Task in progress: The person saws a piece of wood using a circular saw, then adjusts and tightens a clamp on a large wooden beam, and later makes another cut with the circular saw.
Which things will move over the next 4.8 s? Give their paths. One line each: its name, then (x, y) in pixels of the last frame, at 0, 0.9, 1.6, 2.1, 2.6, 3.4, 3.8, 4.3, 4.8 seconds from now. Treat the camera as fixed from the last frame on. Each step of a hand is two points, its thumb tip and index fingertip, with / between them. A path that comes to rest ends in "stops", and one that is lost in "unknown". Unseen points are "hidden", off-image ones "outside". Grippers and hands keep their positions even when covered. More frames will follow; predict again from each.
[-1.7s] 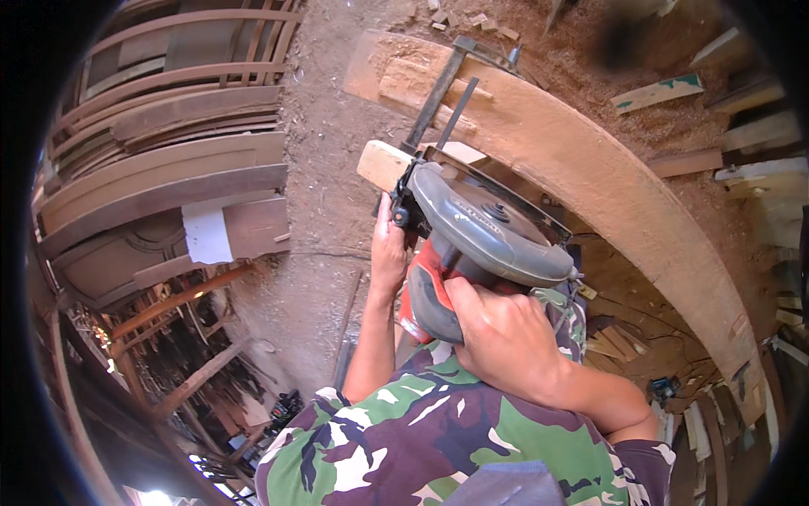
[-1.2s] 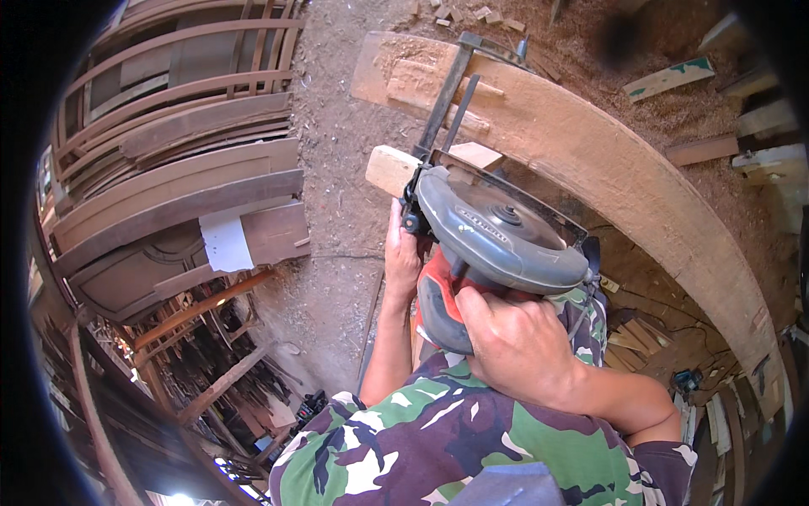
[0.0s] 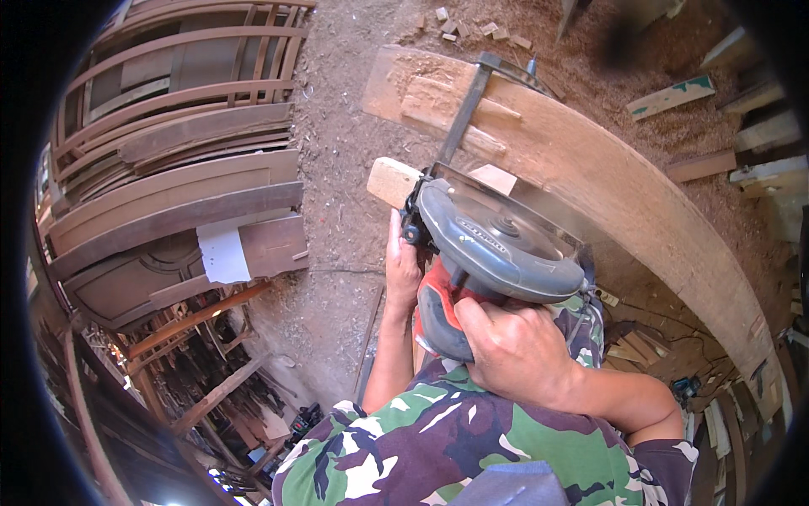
red and grey circular saw: (478, 257) (451, 241) (370, 187) (352, 240) (318, 276) (231, 120) (293, 26) (392, 4) (350, 82)
left hand: (408, 228)/(405, 200) (392, 215)/(388, 188) (338, 181)/(347, 162) (318, 213)/(322, 183) (294, 218)/(290, 181) (223, 89)/(235, 65) (286, 6)/outside outside (442, 37)/(493, 46)
right hand: (479, 342)/(478, 325) (438, 311)/(442, 302) (355, 247)/(349, 228) (335, 319)/(325, 300) (288, 331)/(282, 318) (189, 175)/(190, 161) (229, 82)/(239, 60) (294, 25)/(320, 14) (274, 61)/(292, 75)

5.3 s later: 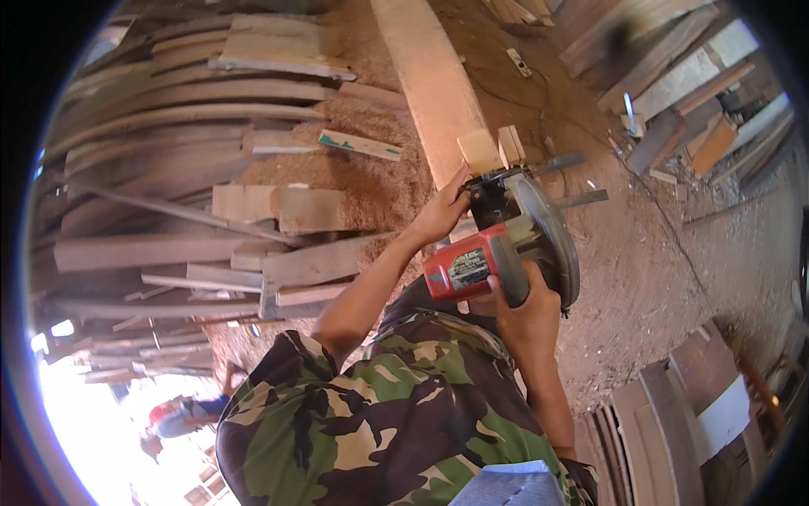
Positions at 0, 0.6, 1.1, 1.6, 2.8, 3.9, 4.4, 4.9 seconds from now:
red and grey circular saw: (512, 243) (504, 220) (494, 213) (490, 210) (482, 177) (442, 175) (524, 343) (591, 382)
left hand: (470, 193)/(466, 164) (468, 178)/(465, 152) (455, 167)/(454, 140) (453, 156)/(448, 139) (452, 130)/(445, 109) (394, 135)/(396, 110) (469, 302)/(450, 264) (551, 335)/(544, 293)
right hand: (494, 282)/(510, 265) (481, 255)/(498, 244) (475, 255)/(495, 237) (475, 243)/(489, 230) (464, 198)/(477, 189) (424, 239)/(434, 208) (520, 403)/(526, 386) (574, 431)/(587, 416)

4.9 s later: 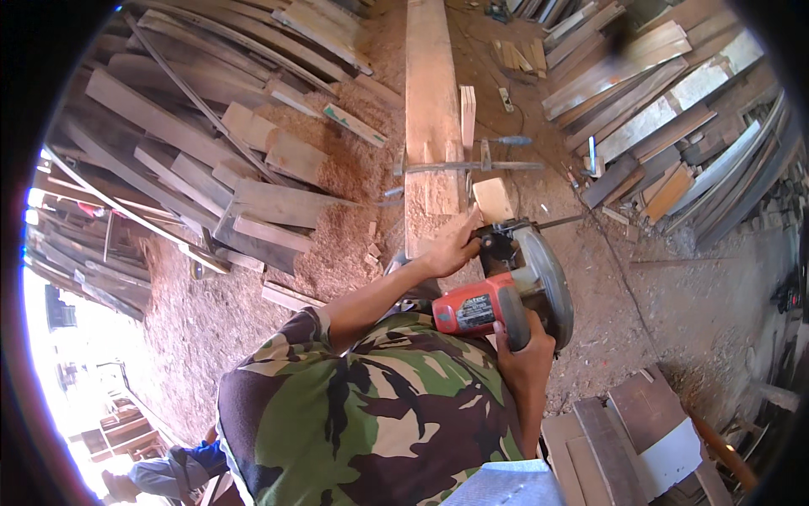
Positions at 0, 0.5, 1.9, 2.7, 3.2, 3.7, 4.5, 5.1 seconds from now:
red and grey circular saw: (518, 285) (566, 273) (534, 44) outside outside (426, 2) (426, 5) outside
long steel F-clamp: (468, 166) (468, 166) (468, 166) (468, 166) (468, 166) (468, 166) (468, 166) (462, 204)
left hand: (479, 242)/(475, 202) (534, 235)/(530, 199) (497, 86)/(468, 90) (442, 117)/(427, 124) (449, 140)/(437, 146) (454, 138)/(438, 143) (480, 136)/(469, 143) (503, 159)/(500, 165)
right hand: (499, 328)/(514, 308) (558, 307)/(570, 296) (556, 50)/(550, 46) (440, 4)/(435, 2) (431, 5)/(427, 2) (431, 17)/(423, 13) (426, 13)/(421, 4) (464, 94)/(439, 96)

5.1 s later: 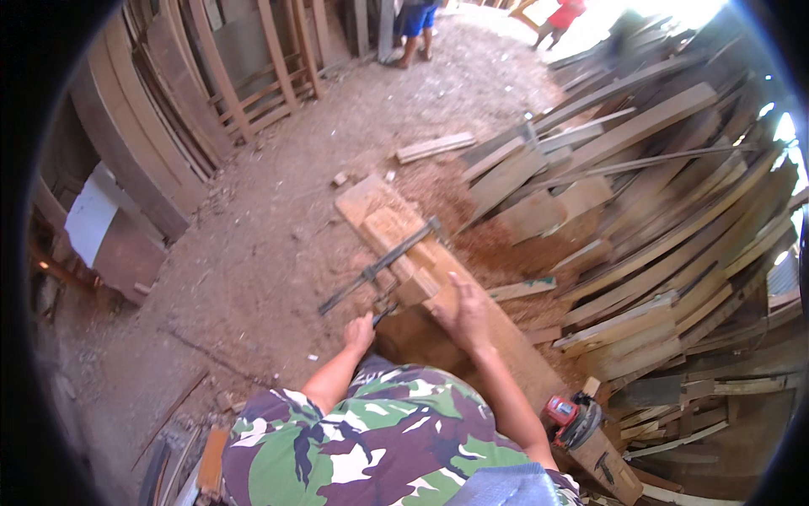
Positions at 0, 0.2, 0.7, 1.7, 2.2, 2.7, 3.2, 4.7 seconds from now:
short wooden board with slotted ends: (417, 290) (419, 294) (422, 294) (423, 295) (420, 294) (420, 294) (421, 293) (492, 324)
left hand: (374, 327)/(372, 319) (380, 328)/(378, 322) (379, 330)/(380, 321) (390, 334)/(394, 334) (386, 333)/(379, 323) (388, 329)/(377, 328) (382, 331)/(370, 328) (372, 316)/(370, 332)
right hand: (443, 304)/(459, 273) (428, 294)/(436, 263) (429, 293)/(436, 265) (433, 300)/(438, 269) (429, 297)/(434, 268) (431, 298)/(435, 268) (429, 295)/(433, 266) (517, 379)/(527, 366)

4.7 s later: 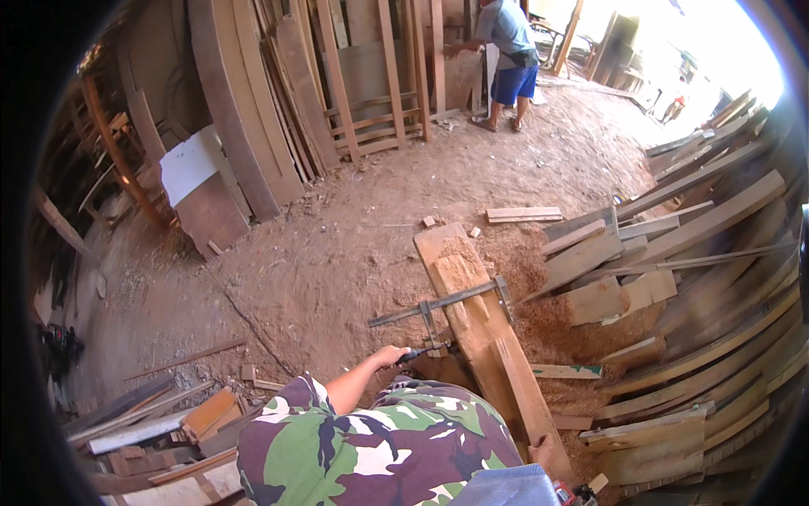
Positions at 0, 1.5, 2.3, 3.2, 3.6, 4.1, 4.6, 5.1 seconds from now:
short wooden board with slotted ends: (522, 390) (522, 337) (463, 330) stops
right hand: (528, 447)/(542, 437) (552, 359)/(576, 347) (466, 347)/(485, 336) (463, 348)/(479, 335) (486, 249)/(479, 204) (489, 281)/(490, 270) (500, 318)/(496, 321) (502, 314)/(498, 322)

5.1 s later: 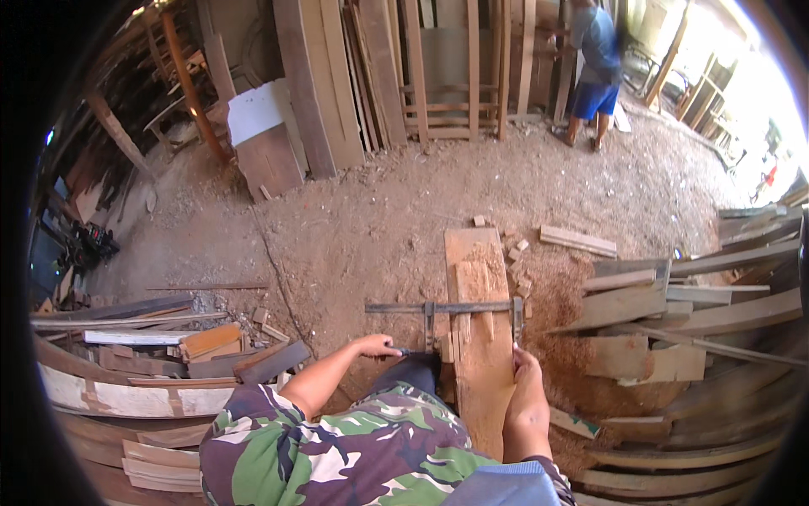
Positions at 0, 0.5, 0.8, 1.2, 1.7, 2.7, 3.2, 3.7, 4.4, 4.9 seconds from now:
left hand: (403, 355)/(390, 353) (404, 363)/(389, 353) (401, 364)/(393, 361) (400, 364)/(392, 356) (396, 362)/(388, 353) (390, 362)/(387, 353) (385, 358)/(388, 350) (402, 362)/(393, 344) stops

